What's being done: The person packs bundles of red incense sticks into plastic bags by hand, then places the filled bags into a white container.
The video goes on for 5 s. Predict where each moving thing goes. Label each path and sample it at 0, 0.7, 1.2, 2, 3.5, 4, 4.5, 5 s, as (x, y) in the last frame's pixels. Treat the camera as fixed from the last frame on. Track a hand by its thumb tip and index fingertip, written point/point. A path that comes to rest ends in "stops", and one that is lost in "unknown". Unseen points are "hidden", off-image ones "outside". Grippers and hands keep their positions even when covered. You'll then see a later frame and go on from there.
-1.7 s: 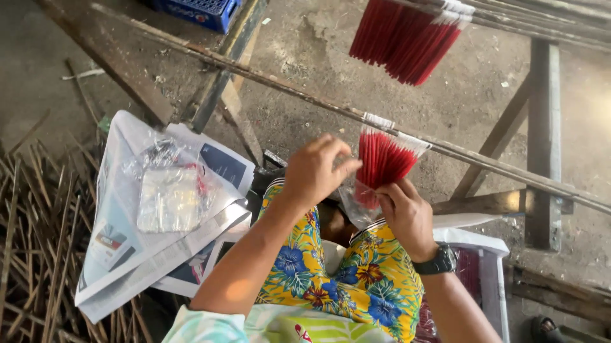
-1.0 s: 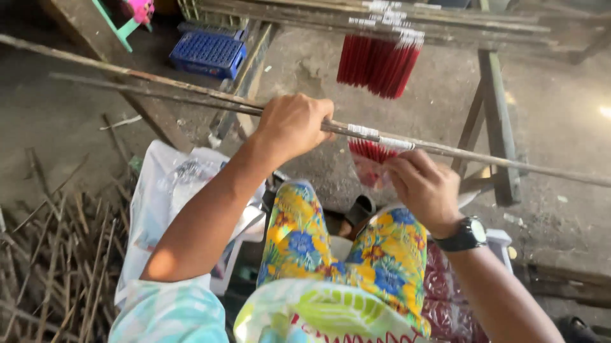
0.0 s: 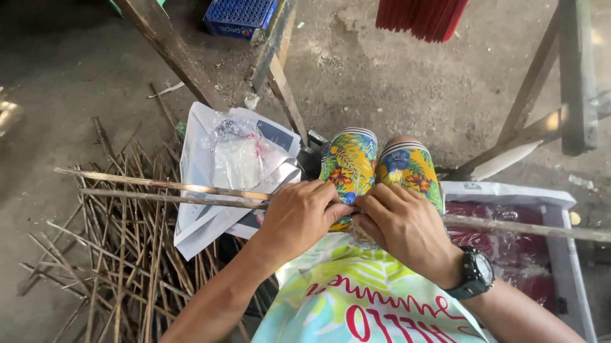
red incense bundle in clear plastic bag: (361, 229) (385, 224) (376, 218) (383, 221) (415, 211) (413, 201) (408, 191) (427, 189)
long thin wooden rod: (296, 200) (16, 246) hidden hidden hidden hidden hidden hidden
long thin wooden rod: (358, 212) (397, 229) (432, 208) (336, 205) hidden hidden hidden hidden
left hand: (347, 209)/(325, 207) (45, 224)/(60, 242) (311, 225)/(310, 204) (300, 206)/(279, 206) (409, 223)/(403, 218) (394, 187)/(385, 189) (417, 169)/(407, 156) (416, 175)/(417, 166)
right hand: (352, 216)/(360, 208) (406, 201)/(409, 197) (378, 192)/(387, 191) (381, 214)/(389, 209) (418, 214)/(417, 177) (423, 217)/(406, 179) (394, 206)/(395, 198) (421, 205)/(423, 191)

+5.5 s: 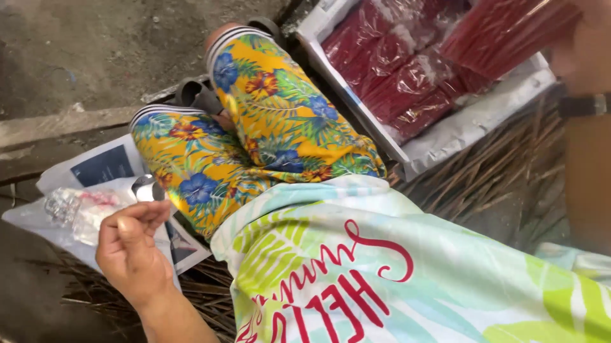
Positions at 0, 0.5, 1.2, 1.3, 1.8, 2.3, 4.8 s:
red incense bundle in clear plastic bag: (511, 33) (473, 87) (422, 112) (420, 109) (418, 110) (422, 115) hidden
left hand: (124, 218)/(143, 212) (178, 162)/(187, 164) (196, 167)/(202, 165) (195, 167)/(201, 163) (187, 179)/(193, 170) (162, 174)/(168, 164) (116, 240)/(121, 247)
right hand: (498, 28)/(489, 14) (487, 76)/(494, 68) (396, 145)/(403, 120) (398, 148)/(400, 125) (395, 136)/(401, 108) (402, 136)/(399, 113) unknown

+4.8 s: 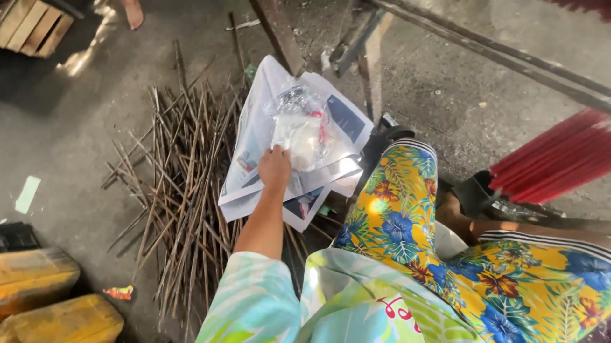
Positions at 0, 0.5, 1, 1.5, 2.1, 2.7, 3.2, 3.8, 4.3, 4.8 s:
clear plastic bag: (294, 141) (284, 113) (298, 135) (475, 222) (475, 199) (548, 225) (531, 235) (556, 230) (554, 222) (550, 224)
bundle of red incense sticks: hidden hidden (605, 160) outside stops
bundle of red incense sticks: hidden hidden (585, 140) outside stops
long thin wooden rod: hidden hidden (599, 103) outside stops
long thin wooden rod: hidden hidden (604, 86) outside stops
left hand: (287, 152)/(280, 156) (262, 81)/(258, 85) (298, 104)/(292, 118) (492, 172)/(484, 188) (451, 123)/(447, 136) (569, 263)/(543, 249) (544, 262)/(522, 249) (549, 252)/(524, 232) (550, 254)/(526, 236) (517, 208)/(516, 207)

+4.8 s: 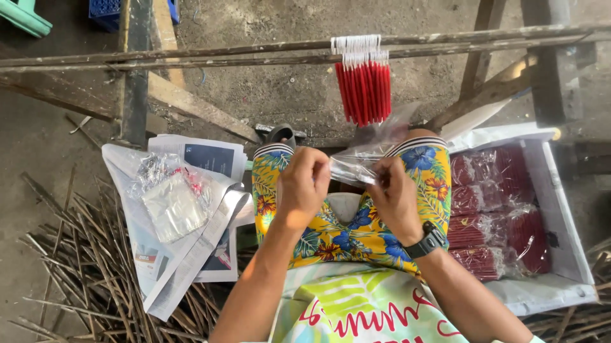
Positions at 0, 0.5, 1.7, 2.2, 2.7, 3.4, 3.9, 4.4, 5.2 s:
clear plastic bag: (363, 160) (370, 172) (355, 165) (342, 170) (340, 175) (350, 164) (339, 160) (321, 140) (327, 140)
bundle of red incense sticks: (368, 91) (360, 69) (307, 114) (315, 104) (310, 98) (301, 94) (314, 104) (302, 94) (317, 90)
bundle of red incense sticks: (347, 80) (347, 80) (347, 80) (347, 80) (347, 80) (347, 80) (347, 80) (347, 80) (348, 32)
long thin wooden rod: (310, 59) (306, 37) (282, 63) stops
long thin wooden rod: (310, 45) (310, 45) (310, 45) (310, 45) (310, 45) (310, 45) (310, 45) (310, 45) (266, 27)
left hand: (330, 165)/(329, 165) (342, 50)/(343, 58) (338, 102)/(337, 99) (344, 93)/(338, 95) (335, 87)/(331, 89) (322, 102)/(332, 94) (323, 138)/(332, 134) (301, 116)/(309, 109) (385, 51)/(387, 25)
right hand: (377, 175)/(380, 170) (385, 185)/(388, 177) (363, 163)/(368, 162) (351, 170)/(354, 163) (359, 156)/(354, 157) (353, 129)/(348, 128) (351, 123)/(346, 125) (346, 113)/(349, 107) (343, 146)/(342, 141)

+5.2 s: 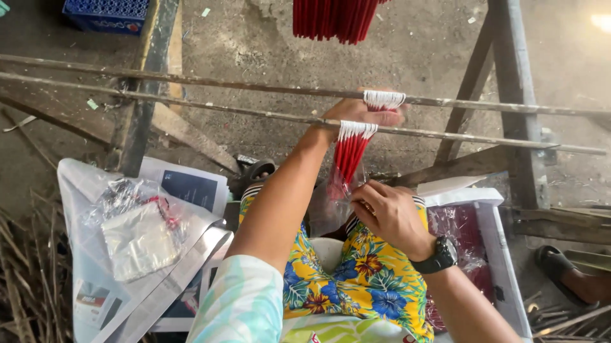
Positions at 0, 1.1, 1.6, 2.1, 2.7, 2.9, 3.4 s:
clear plastic bag: (336, 195) (333, 201) (335, 204) (334, 211) (349, 173) (341, 160) (388, 247)
bundle of red incense sticks: (348, 157) (351, 150) (356, 149) (360, 152) (365, 152) (358, 149) (406, 227)
bundle of red incense sticks: (384, 112) (312, 138) (313, 138) (313, 143) (340, 147) (337, 140) (366, 201)
long thin wooden rod: (301, 119) (301, 119) (301, 119) (301, 119) (301, 119) (318, 111) (330, 197)
long thin wooden rod: (305, 91) (266, 83) (267, 94) (274, 100) (284, 105) (296, 101) (310, 203)
left hand: (398, 125)/(400, 103) (337, 132)/(325, 129) (334, 127)/(320, 128) (343, 145)/(328, 145) (312, 137)/(304, 99) (288, 114)/(290, 98) (321, 214)/(282, 195)
right hand: (351, 203)/(350, 198) (342, 204)/(340, 195) (343, 209)/(337, 193) (339, 201)/(338, 201) (367, 148)/(362, 147) (359, 140)/(358, 139) (422, 251)/(412, 249)

